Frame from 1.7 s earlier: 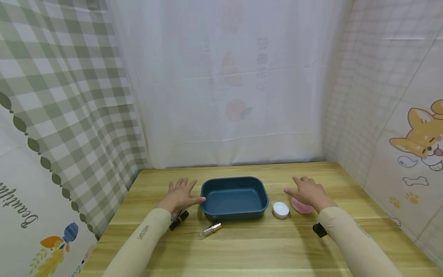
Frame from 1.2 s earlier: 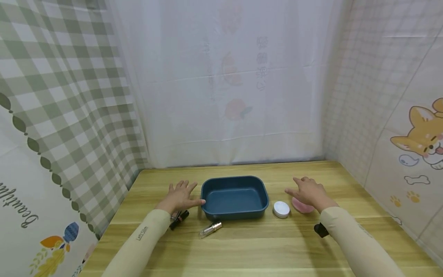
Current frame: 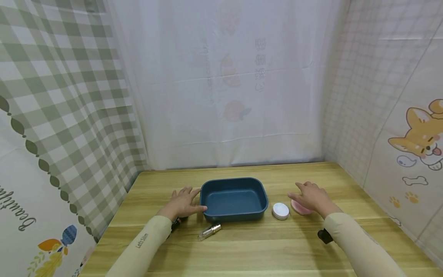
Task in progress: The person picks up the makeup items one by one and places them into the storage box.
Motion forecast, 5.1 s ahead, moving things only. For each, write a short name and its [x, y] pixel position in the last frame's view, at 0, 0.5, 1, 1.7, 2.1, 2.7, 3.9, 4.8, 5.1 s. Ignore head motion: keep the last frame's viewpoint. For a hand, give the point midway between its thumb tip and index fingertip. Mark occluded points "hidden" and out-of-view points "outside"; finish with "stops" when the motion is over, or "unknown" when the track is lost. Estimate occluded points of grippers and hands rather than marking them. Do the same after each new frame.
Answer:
round pink powder puff: [302, 205] [302, 205] [301, 205] [300, 204] [300, 203] [300, 204] [297, 197] [287, 186] [281, 183]
right hand: [299, 191] [301, 195] [304, 201] [305, 205] [307, 204] [306, 209] [303, 201] [292, 192] [286, 188]

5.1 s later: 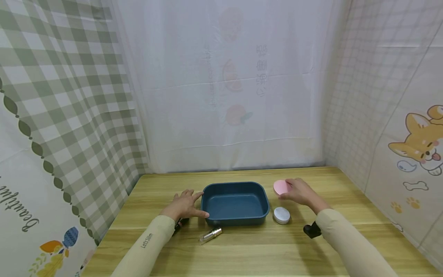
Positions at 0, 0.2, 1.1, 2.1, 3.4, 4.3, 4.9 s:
round pink powder puff: [282, 187] [278, 186] [259, 185] [250, 188] [237, 198] [236, 203] [236, 205]
right hand: [287, 192] [283, 190] [263, 190] [255, 195] [241, 202] [240, 207] [241, 209]

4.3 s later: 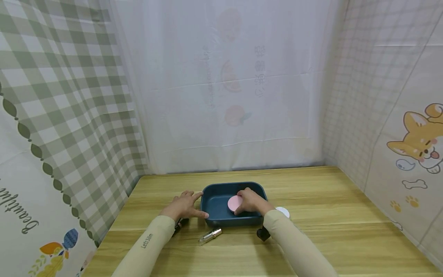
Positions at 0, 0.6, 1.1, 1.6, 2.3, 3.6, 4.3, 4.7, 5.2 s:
right hand: [240, 207] [240, 209] [239, 210] [240, 209] [240, 201] [243, 195] [249, 196] [259, 196] [270, 196]

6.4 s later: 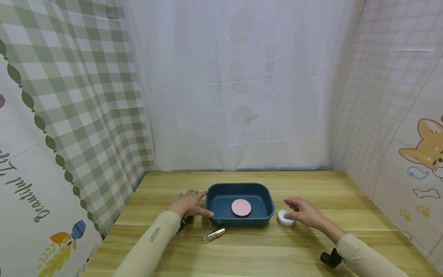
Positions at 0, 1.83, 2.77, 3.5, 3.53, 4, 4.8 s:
small round white jar: [286, 218] [286, 218] [287, 213] [287, 205] [287, 205] [284, 200] [277, 198]
right hand: [289, 210] [291, 220] [292, 215] [290, 208] [290, 207] [288, 202] [281, 200]

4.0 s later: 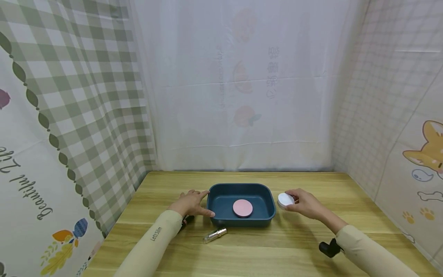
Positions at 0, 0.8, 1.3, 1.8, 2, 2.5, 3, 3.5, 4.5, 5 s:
small round white jar: [286, 201] [279, 198] [275, 198] [268, 199] [265, 201] [261, 202] [259, 204] [258, 206] [258, 210] [258, 212]
right hand: [290, 203] [283, 201] [277, 201] [271, 201] [268, 203] [264, 204] [262, 206] [261, 209] [263, 215] [263, 216]

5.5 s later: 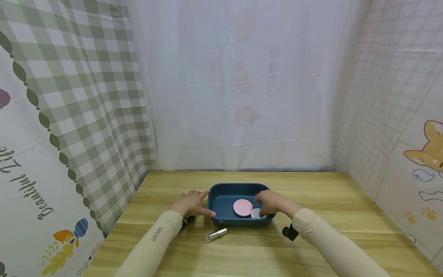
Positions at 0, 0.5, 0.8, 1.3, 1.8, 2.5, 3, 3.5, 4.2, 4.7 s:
right hand: [261, 211] [252, 203] [246, 203] [246, 207] [252, 210] [268, 207] [273, 208] [273, 209] unknown

